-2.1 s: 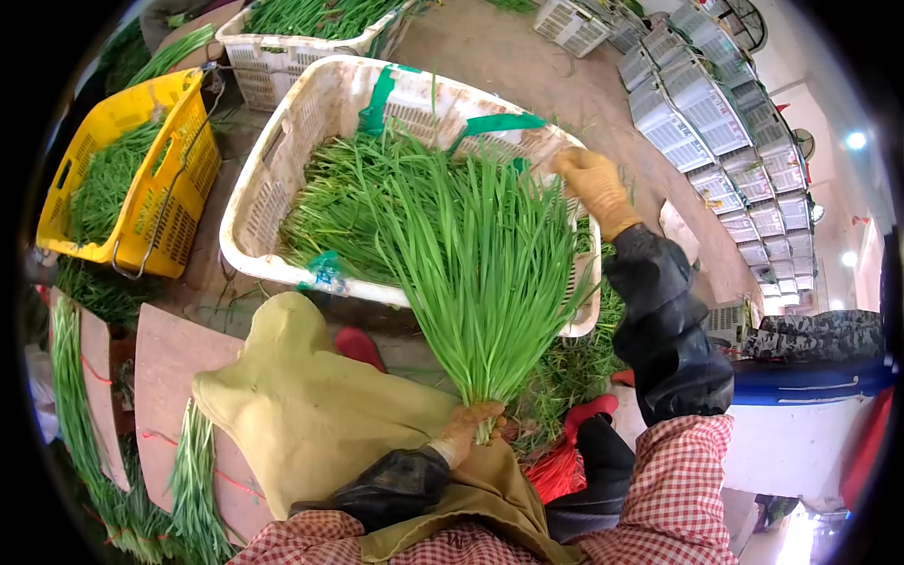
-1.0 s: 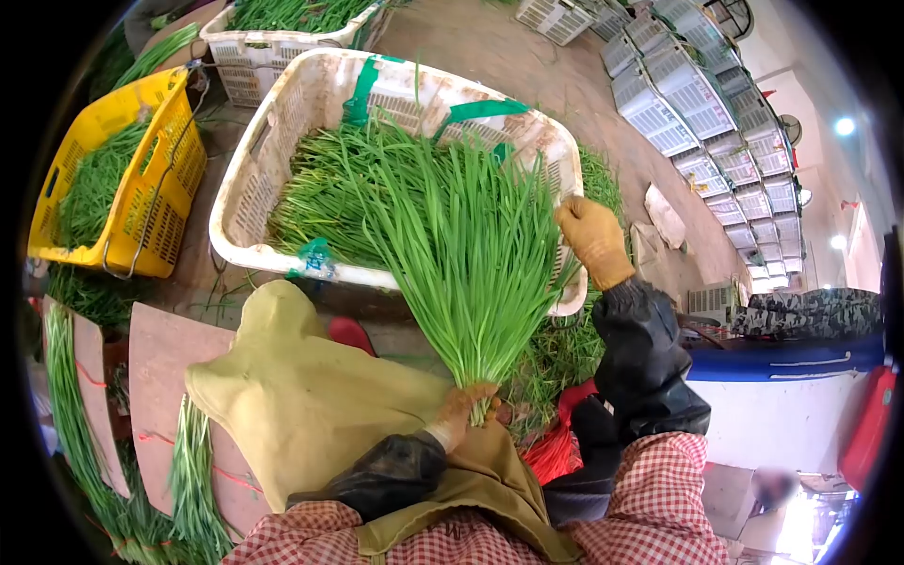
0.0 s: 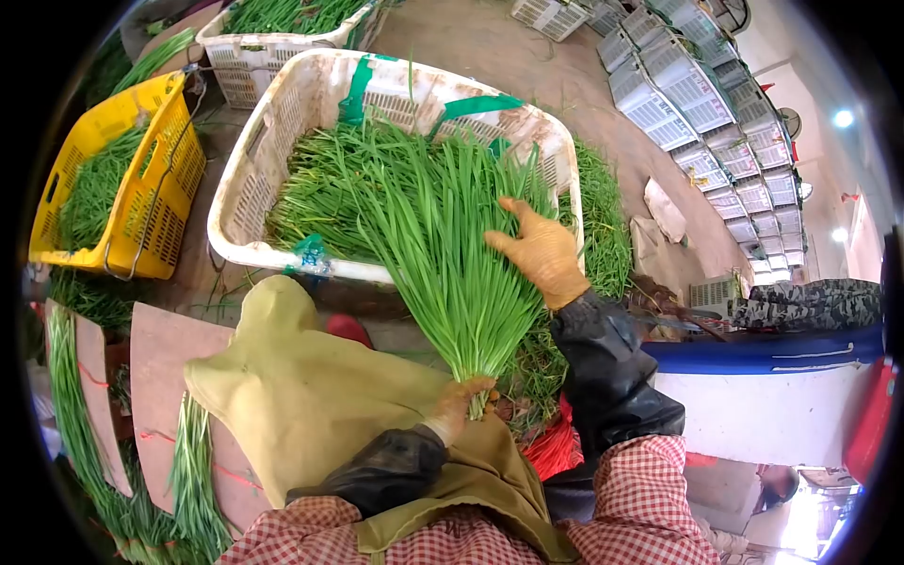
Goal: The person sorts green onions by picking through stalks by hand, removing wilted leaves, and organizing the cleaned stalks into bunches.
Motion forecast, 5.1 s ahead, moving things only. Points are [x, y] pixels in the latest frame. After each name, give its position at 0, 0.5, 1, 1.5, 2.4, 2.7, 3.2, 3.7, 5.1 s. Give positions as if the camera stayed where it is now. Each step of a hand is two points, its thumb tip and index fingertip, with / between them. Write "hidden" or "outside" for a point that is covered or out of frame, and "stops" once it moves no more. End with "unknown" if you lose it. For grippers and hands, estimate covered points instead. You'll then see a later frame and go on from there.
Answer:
large bunch of green onions: [459, 268] [459, 270] [460, 273] [465, 288] [354, 436] [368, 440] [360, 438] [377, 435] [370, 454]
left hand: [487, 380]/[492, 384] [486, 380]/[493, 383] [487, 380]/[492, 381] [485, 393]/[489, 396] [294, 545]/[302, 559] [307, 552]/[311, 560] [306, 549]/[312, 556] [301, 548]/[305, 555] outside
right hand: [496, 234]/[510, 204] [504, 250]/[522, 243] [502, 244]/[508, 251] [533, 258]/[537, 260] [574, 372]/[573, 372] [530, 403]/[525, 389] [487, 415]/[492, 406] [514, 297]/[503, 250] [511, 374]/[496, 374]

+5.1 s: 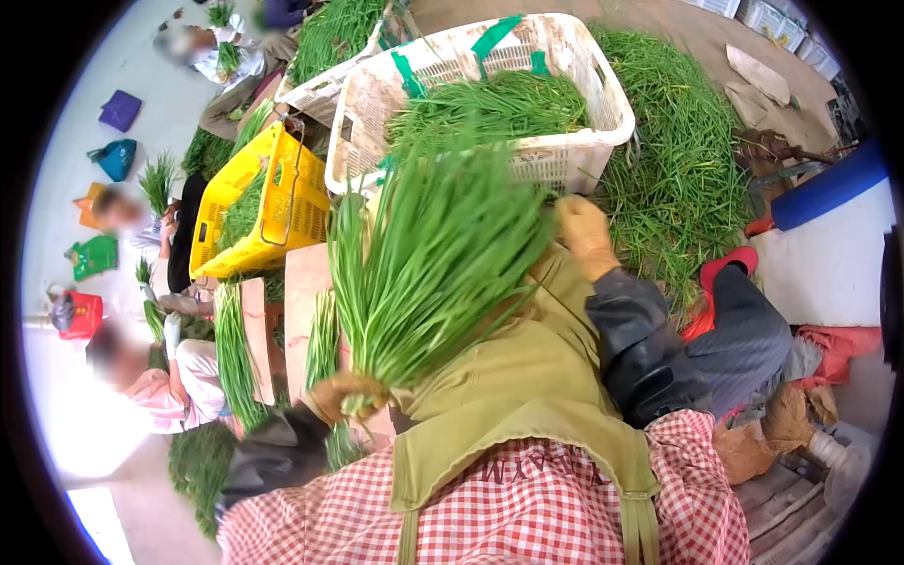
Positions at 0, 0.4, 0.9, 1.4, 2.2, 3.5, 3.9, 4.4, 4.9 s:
large bunch of green onions: [421, 275] [463, 233] [441, 222] [450, 227] [432, 255] [488, 267] [469, 272] [460, 275] [454, 256]
left hand: [372, 391]/[379, 402] [397, 323]/[400, 345] [392, 328]/[397, 349] [390, 331]/[407, 335] [373, 377]/[382, 392] [375, 319]/[380, 273] [386, 325]/[389, 278] [388, 323]/[367, 270] [399, 321]/[359, 267]
right hand: [562, 202]/[553, 209] [617, 205]/[608, 209] [474, 283]/[476, 276] [388, 369]/[389, 366] [591, 239]/[587, 228] [685, 190]/[680, 183] [475, 211]/[487, 225] [400, 213]/[398, 215] [578, 194]/[587, 188]

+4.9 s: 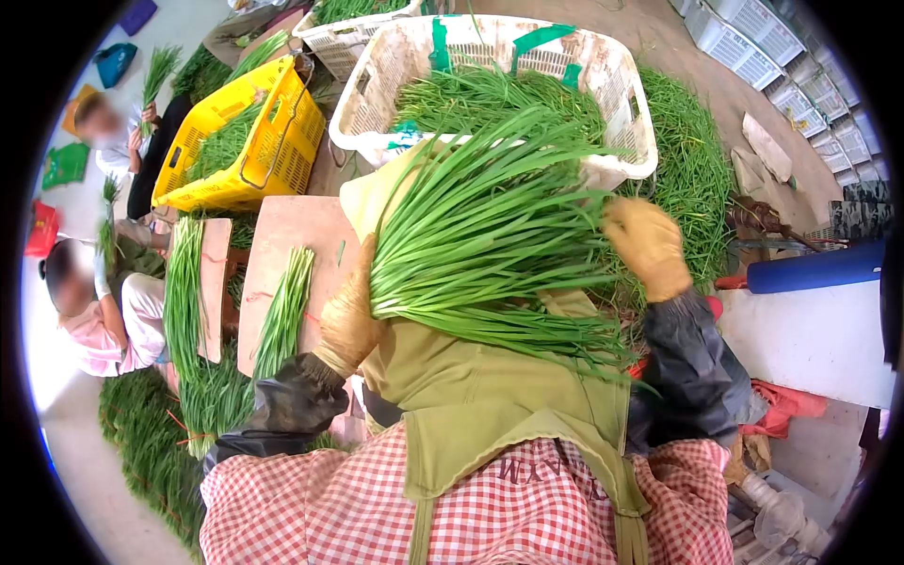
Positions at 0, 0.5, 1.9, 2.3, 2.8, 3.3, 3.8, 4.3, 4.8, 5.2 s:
large bunch of green onions: [473, 247] [472, 234] [460, 190] [445, 234] [451, 233] [452, 236] [456, 230] [462, 233] [454, 241] [484, 253]
left hand: [395, 302]/[368, 235] [400, 305]/[368, 241] [364, 286]/[357, 245] [330, 279]/[317, 232] [323, 273]/[323, 234] [338, 274]/[329, 238] [340, 286]/[332, 246] [346, 296]/[333, 246] [322, 290]/[326, 235] [347, 205]/[411, 158]
right hand: [608, 220]/[615, 216] [431, 279]/[429, 287] [685, 276]/[678, 268] [676, 282]/[674, 280] [571, 264]/[572, 278] [610, 267]/[607, 270] [575, 276]/[569, 264] [609, 263]/[607, 267] [618, 231]/[606, 242] [526, 45]/outside

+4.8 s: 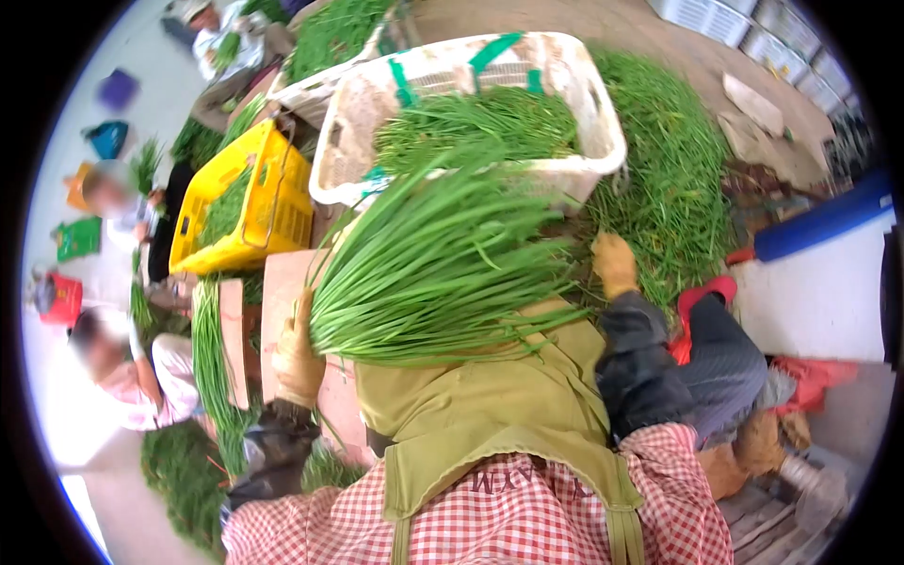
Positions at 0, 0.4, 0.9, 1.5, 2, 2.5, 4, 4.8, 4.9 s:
large bunch of green onions: [424, 275] [410, 291] [377, 294] [335, 291] [360, 313] [396, 313] [417, 303] [444, 308] [446, 311]
left hand: [313, 337]/[305, 290] [297, 269]/[328, 223] [302, 251]/[309, 206] [363, 320]/[337, 260] [365, 328]/[344, 266] [419, 325]/[383, 262] [401, 292]/[453, 276] [443, 299]/[479, 299] [440, 303]/[476, 304]
right hand: [600, 231]/[591, 244] [318, 130]/[332, 57] [386, 319]/[401, 259] [351, 329]/[345, 271] [405, 357]/[407, 321] [561, 241]/[570, 245] [520, 278]/[512, 302] [496, 229]/[509, 221] [498, 213]/[508, 205]

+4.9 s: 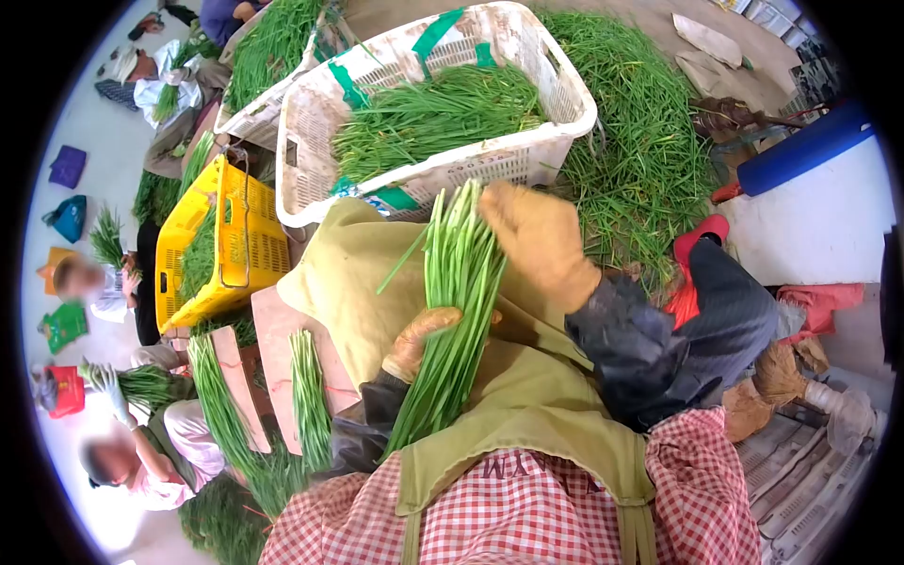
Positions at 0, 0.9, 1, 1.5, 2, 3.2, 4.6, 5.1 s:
large bunch of green onions: [452, 318] [485, 322] [483, 320] [479, 328] [447, 316] [501, 322] [449, 368] [276, 428]
left hand: [445, 313]/[480, 303] [498, 328]/[507, 291] [499, 326]/[507, 286] [495, 334]/[507, 308] [432, 325]/[477, 298] [492, 278]/[500, 261] [415, 288]/[469, 272] [252, 453]/[273, 437]
right hand: [487, 204]/[494, 192] [571, 139]/[591, 150] [591, 141]/[623, 128] [492, 203]/[500, 203] [574, 219]/[499, 221] [572, 211]/[517, 171] [424, 240]/[412, 202] [220, 346]/[220, 342]

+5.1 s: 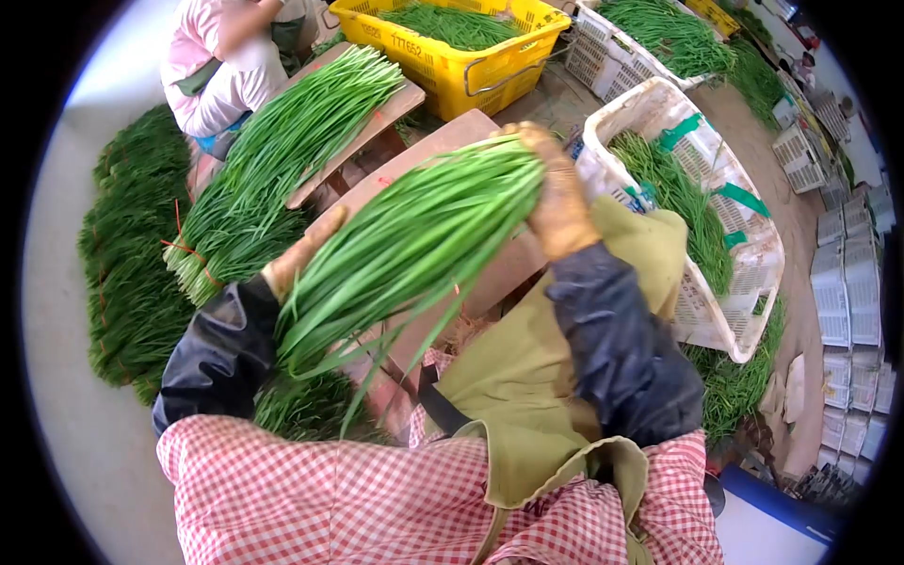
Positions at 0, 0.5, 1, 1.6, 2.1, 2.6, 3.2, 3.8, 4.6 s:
large bunch of green onions: [417, 237] [383, 260] [393, 243] [415, 226] [408, 218] stops
left hand: [334, 211]/[374, 228] [307, 198]/[276, 173] [439, 251]/[417, 191] [448, 214]/[424, 164] [572, 150]/[572, 111] [637, 166]/[627, 162] [637, 72]/[635, 71] [636, 75]/[638, 78] [631, 77]/[634, 83]
right hand: [531, 132]/[522, 125] [470, 175]/[476, 169] [482, 163]/[479, 161] [708, 259]/[707, 251] [731, 331]/[728, 330] [695, 207]/[689, 201] [647, 170]/[653, 160] [602, 168]/[617, 160] [615, 139]/[616, 150]

